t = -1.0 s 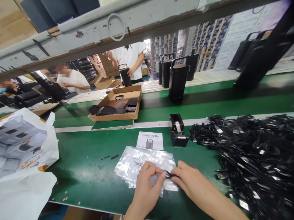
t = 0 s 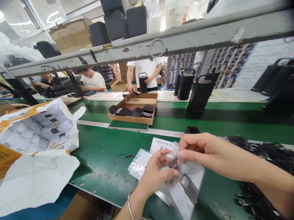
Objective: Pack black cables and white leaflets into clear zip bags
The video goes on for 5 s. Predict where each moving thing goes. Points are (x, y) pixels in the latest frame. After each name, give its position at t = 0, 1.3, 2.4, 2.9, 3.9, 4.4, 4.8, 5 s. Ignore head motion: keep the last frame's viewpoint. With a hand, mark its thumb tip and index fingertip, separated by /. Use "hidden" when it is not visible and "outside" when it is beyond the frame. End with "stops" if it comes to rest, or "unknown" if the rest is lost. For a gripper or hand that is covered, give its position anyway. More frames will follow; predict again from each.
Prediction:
coiled black cable: (175, 165) (174, 177) (173, 210) (178, 205) (185, 178) (179, 179) stops
clear zip bag: (185, 180) (184, 179) (194, 199) (200, 200) (193, 175) (185, 172) stops
white leaflet: (186, 183) (183, 181) (184, 208) (189, 206) (187, 179) (184, 176) stops
left hand: (182, 174)/(172, 154) (172, 167)/(176, 166) (188, 180)/(180, 189) (190, 183)/(185, 185) (177, 162)/(179, 169) (176, 157)/(171, 155) (183, 165)/(184, 164) (181, 162)/(183, 163)
right hand: (177, 153)/(187, 163) (200, 189)/(198, 190) (211, 195)/(210, 194) (196, 177)/(196, 184) (210, 175)/(214, 188) (200, 167)/(199, 169) (199, 167)/(195, 168) (200, 165)/(194, 164)

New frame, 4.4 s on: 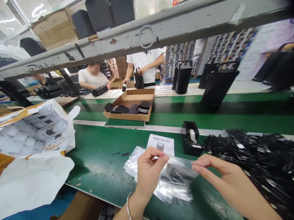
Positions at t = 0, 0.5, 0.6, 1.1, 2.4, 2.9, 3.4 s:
clear zip bag: (178, 171) (180, 170) (179, 170) (178, 171) (170, 168) hidden hidden
white leaflet: (178, 174) (181, 173) (180, 172) (178, 172) (170, 169) hidden hidden
left hand: (168, 156)/(163, 153) (177, 163)/(178, 162) (175, 159)/(177, 161) (171, 155)/(167, 161) (166, 157)/(166, 167) unknown
right hand: (194, 165)/(193, 166) (194, 164)/(190, 166) (195, 162)/(188, 161) (198, 158)/(191, 157) (171, 164)/(178, 183) (184, 159)/(174, 159) (175, 154)/(169, 149)

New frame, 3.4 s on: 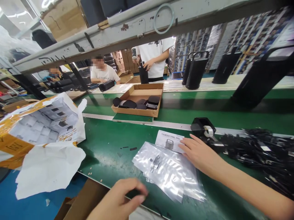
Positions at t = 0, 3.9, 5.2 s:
clear zip bag: hidden (169, 168) (175, 171)
white leaflet: (170, 142) hidden (170, 170)
left hand: (151, 191)/(157, 184) (188, 183)/(192, 187) (190, 175)/(192, 180)

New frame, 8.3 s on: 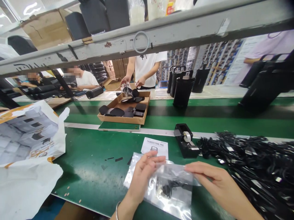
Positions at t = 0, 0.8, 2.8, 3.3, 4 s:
clear zip bag: (175, 183) (169, 177) hidden hidden hidden
white leaflet: (175, 187) (171, 179) hidden hidden hidden
coiled black cable: (170, 188) (167, 183) hidden hidden hidden
left hand: (157, 160)/(160, 154) (164, 162)/(160, 171) (130, 171)/(134, 166) (147, 149)/(148, 141) (146, 143)/(142, 137)
right hand: (191, 171)/(182, 172) (194, 145)/(192, 149) (156, 159)/(155, 152) (156, 159)/(154, 152) (152, 157)/(153, 150)

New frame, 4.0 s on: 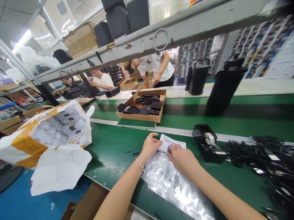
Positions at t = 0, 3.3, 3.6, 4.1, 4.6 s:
clear zip bag: (172, 183) (169, 171) (182, 173) (178, 171) (179, 173)
white leaflet: (171, 146) (211, 204) (185, 180) (172, 170) (172, 170)
left hand: (163, 141)/(158, 135) (183, 187)/(187, 191) (196, 190)/(198, 194) (190, 188)/(193, 194) (188, 186)/(193, 192)
right hand: (170, 155)/(171, 148) (228, 214)/outside (200, 189)/(199, 198) outside (235, 187)/(226, 185)

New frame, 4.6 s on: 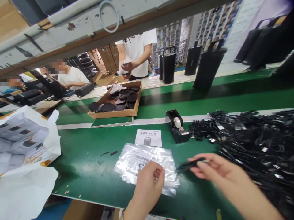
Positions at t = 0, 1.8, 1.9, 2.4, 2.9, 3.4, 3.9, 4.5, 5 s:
clear zip bag: (148, 165) (138, 194) (145, 184) (154, 165) (162, 171) (161, 165) (158, 161) (156, 160) outside
white leaflet: (145, 164) (149, 194) (151, 181) (156, 166) (163, 170) (163, 163) (161, 160) (157, 161) hidden
coiled black cable: (191, 164) (141, 191) (145, 179) (152, 171) (159, 177) (158, 172) (159, 169) (158, 171) hidden
left hand: (161, 172)/(164, 176) (139, 161)/(146, 166) (144, 161)/(147, 164) (146, 148)/(147, 147) (140, 145)/(147, 139) (152, 147)/(152, 152) (150, 147)/(152, 150) (149, 153)/(149, 157) (79, 213)/(84, 199)
right hand: (192, 163)/(188, 162) (167, 174)/(178, 176) (175, 168)/(178, 169) (166, 144)/(162, 147) (176, 152)/(171, 157) (181, 128)/(188, 135) (185, 143)/(189, 149) (160, 158)/(172, 169) (149, 148)/(149, 143)

